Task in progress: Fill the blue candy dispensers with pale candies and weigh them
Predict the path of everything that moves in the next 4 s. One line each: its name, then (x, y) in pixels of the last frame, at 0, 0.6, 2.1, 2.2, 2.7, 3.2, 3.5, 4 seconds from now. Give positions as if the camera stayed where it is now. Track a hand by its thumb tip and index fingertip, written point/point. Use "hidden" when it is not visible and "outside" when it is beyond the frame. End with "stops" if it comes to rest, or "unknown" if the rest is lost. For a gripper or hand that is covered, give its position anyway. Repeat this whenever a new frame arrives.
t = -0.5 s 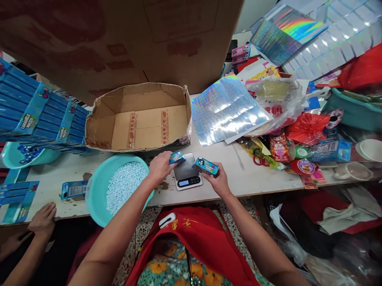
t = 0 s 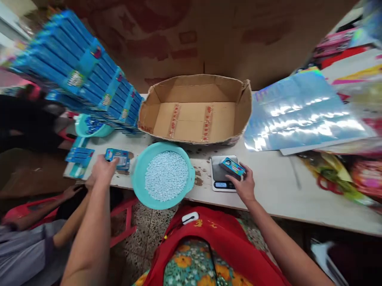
blue candy dispenser: (115, 156) (130, 150) (103, 156) (103, 156) hidden hidden hidden hidden
blue candy dispenser: (233, 167) (234, 164) (168, 166) (150, 170) (113, 167) (97, 166) (97, 166) hidden
shallow brown cardboard tray: (195, 112) (195, 112) (195, 112) (195, 112) (195, 112) (184, 119) (184, 119) (192, 120)
left hand: (120, 157)/(109, 156) (133, 151)/(127, 150) (154, 175)/(152, 161) (148, 178)/(150, 165) (117, 167)/(116, 165) (120, 171)/(107, 163) (135, 159)/(127, 149) (49, 87)/(16, 69)
right hand: (231, 174)/(242, 165) (264, 198)/(266, 194) (164, 173)/(169, 163) (155, 172)/(160, 164) (191, 136)/(201, 142) (193, 144)/(199, 139) (197, 144)/(204, 140) (199, 143)/(209, 137)

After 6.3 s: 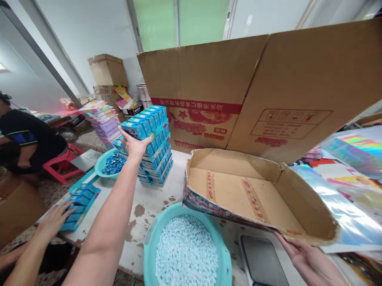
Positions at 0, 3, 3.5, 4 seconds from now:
shallow brown cardboard tray: (248, 197) (178, 273) hidden hidden
left hand: (152, 140)/(119, 127) outside unknown

